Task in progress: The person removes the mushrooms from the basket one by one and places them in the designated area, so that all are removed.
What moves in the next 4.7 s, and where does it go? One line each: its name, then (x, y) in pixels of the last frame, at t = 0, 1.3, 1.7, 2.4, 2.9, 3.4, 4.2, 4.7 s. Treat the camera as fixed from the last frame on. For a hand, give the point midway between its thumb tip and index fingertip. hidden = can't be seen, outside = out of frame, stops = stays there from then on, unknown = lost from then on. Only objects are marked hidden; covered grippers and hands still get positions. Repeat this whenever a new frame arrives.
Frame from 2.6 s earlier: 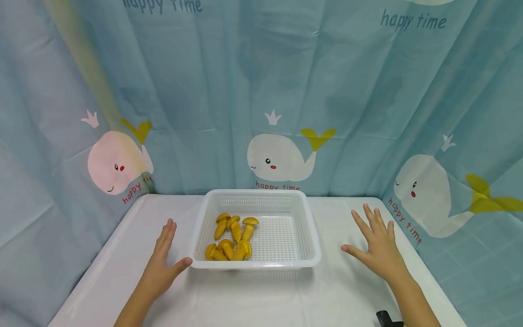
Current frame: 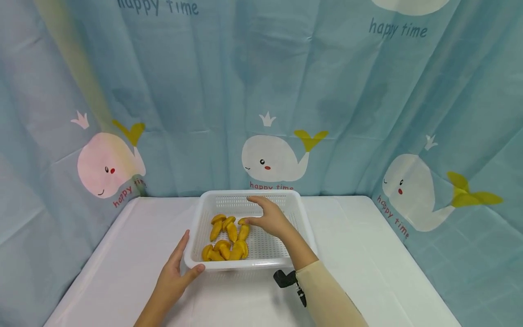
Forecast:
yellow mushroom: (244, 229) (244, 229) (244, 229) (244, 229) (245, 228) (243, 222) (269, 215) (308, 229)
right hand: (239, 211) (236, 209) (238, 216) (240, 224) (241, 224) (239, 215) (266, 208) (306, 222)

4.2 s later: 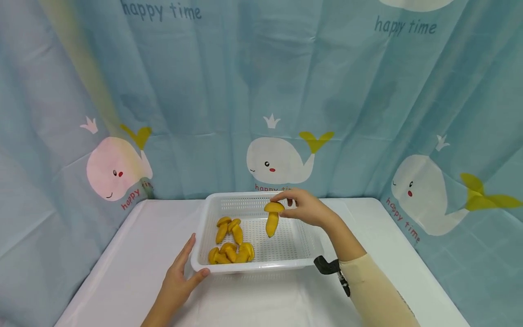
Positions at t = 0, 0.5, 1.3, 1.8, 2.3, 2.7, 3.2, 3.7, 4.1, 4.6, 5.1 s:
yellow mushroom: (273, 218) (312, 233) (337, 235) (337, 239) (339, 239) (334, 236) (330, 230) stops
right hand: (270, 211) (311, 225) (336, 229) (334, 232) (336, 233) (331, 229) (328, 224) (324, 223) (324, 224) (328, 222) (325, 210)

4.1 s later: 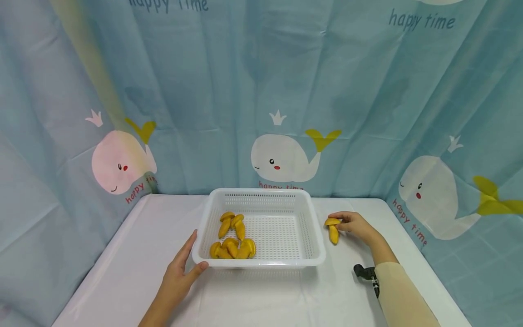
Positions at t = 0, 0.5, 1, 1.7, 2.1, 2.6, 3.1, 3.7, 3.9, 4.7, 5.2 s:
yellow mushroom: (239, 226) (239, 226) (239, 226) (239, 226) (239, 226) (239, 226) (239, 226) (239, 226) (239, 226) (239, 225) (245, 212)
right hand: (328, 224) (332, 222) (329, 210) (300, 181) (268, 177) (244, 193) (236, 204) (233, 214) (232, 218) (232, 217) (239, 203)

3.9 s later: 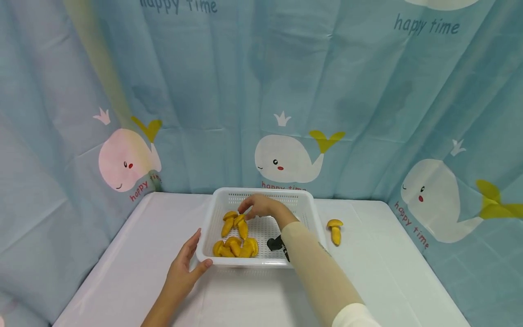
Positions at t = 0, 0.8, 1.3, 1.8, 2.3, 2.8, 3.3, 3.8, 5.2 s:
yellow mushroom: (242, 226) (244, 224) (250, 211) (265, 216) (292, 219) (326, 230) (349, 235) (359, 234) (357, 231)
right hand: (236, 217) (237, 216) (244, 202) (261, 204) (289, 206) (325, 218) (347, 224) (358, 223) (354, 223)

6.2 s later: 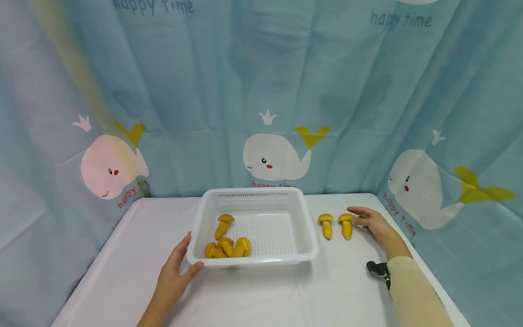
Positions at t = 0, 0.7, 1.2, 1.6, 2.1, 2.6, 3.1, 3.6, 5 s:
right hand: (347, 215) (346, 194) (320, 177) (292, 169) (258, 171) (233, 187) (222, 204) (221, 209) (219, 221)

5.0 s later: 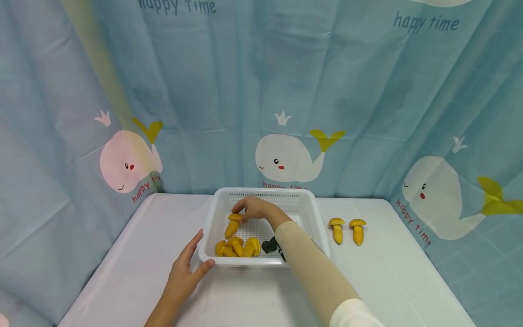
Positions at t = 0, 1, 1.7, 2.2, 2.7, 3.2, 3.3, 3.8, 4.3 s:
yellow mushroom: (233, 225) (245, 216) (280, 233) (301, 240) (317, 239) (321, 235) (321, 234) (325, 233) (329, 233)
right hand: (230, 220) (238, 208) (274, 223) (298, 231) (312, 231) (318, 227) (318, 225) (322, 224) (326, 225)

